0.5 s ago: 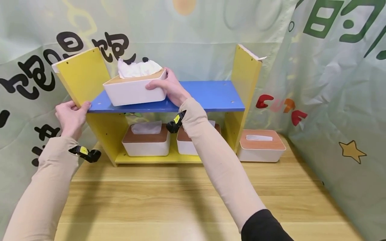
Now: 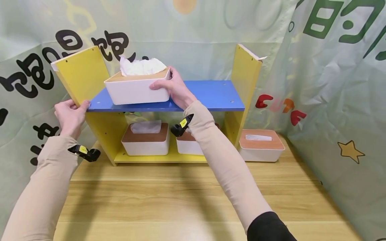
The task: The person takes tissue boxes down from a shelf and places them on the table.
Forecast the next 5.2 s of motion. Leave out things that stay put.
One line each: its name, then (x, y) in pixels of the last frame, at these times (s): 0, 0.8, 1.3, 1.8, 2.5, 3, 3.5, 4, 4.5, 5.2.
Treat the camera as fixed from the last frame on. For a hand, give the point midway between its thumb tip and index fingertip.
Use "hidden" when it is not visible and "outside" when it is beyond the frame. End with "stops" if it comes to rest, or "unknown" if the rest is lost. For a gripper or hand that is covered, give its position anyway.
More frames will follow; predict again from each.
white tissue box with light bamboo lid: (138, 86) (147, 90) (159, 96) (175, 104) (191, 121) (196, 132) (202, 143) (212, 154) (227, 167) (246, 175)
right hand: (157, 76) (169, 81) (183, 87) (200, 96) (216, 112) (217, 124) (222, 135) (231, 148) (246, 162) (265, 172)

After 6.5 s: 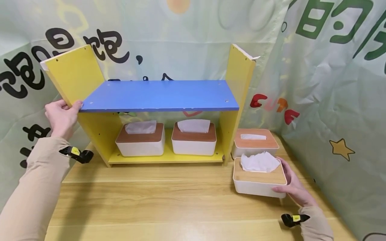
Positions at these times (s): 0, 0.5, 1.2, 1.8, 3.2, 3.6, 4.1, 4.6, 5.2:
right hand: (278, 173) (282, 176) (278, 169) (280, 168) (283, 168) stops

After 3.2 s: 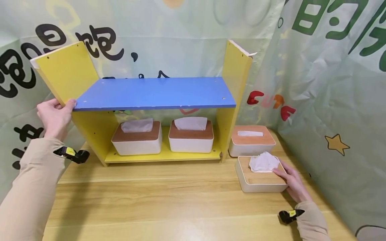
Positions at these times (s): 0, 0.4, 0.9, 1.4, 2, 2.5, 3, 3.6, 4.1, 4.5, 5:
right hand: (280, 164) (280, 164) (279, 164) (279, 164) (280, 164) (292, 157) (288, 150) (253, 149) (228, 151) (219, 148) (213, 140)

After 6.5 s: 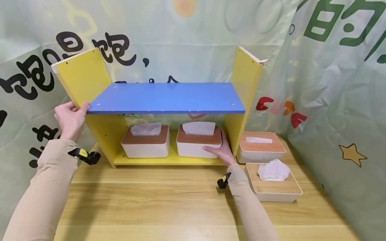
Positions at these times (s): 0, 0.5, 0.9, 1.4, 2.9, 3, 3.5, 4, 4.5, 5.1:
white tissue box with reddish wood lid: (199, 141) (199, 140) (199, 141) (199, 140) (197, 143) (197, 143) (198, 145) (199, 150) (201, 156) (203, 163)
right hand: (217, 137) (217, 137) (217, 136) (217, 136) (216, 139) (216, 139) (219, 142) (220, 147) (221, 153) (223, 160)

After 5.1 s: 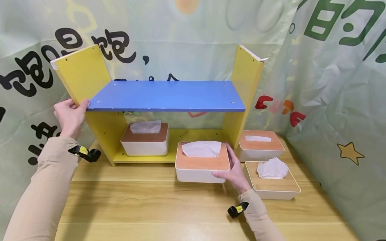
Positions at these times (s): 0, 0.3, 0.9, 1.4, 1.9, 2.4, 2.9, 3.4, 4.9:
white tissue box with reddish wood lid: (203, 161) (204, 165) (204, 171) (205, 174) (205, 176) stops
right hand: (223, 158) (224, 161) (225, 168) (225, 171) (225, 172) (226, 174) stops

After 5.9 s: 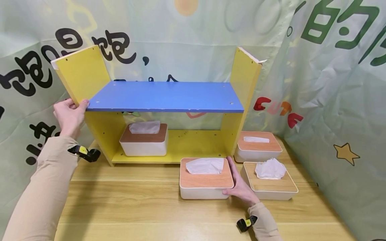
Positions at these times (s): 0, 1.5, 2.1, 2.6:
right hand: (229, 173) (234, 158) (220, 147) (197, 136)

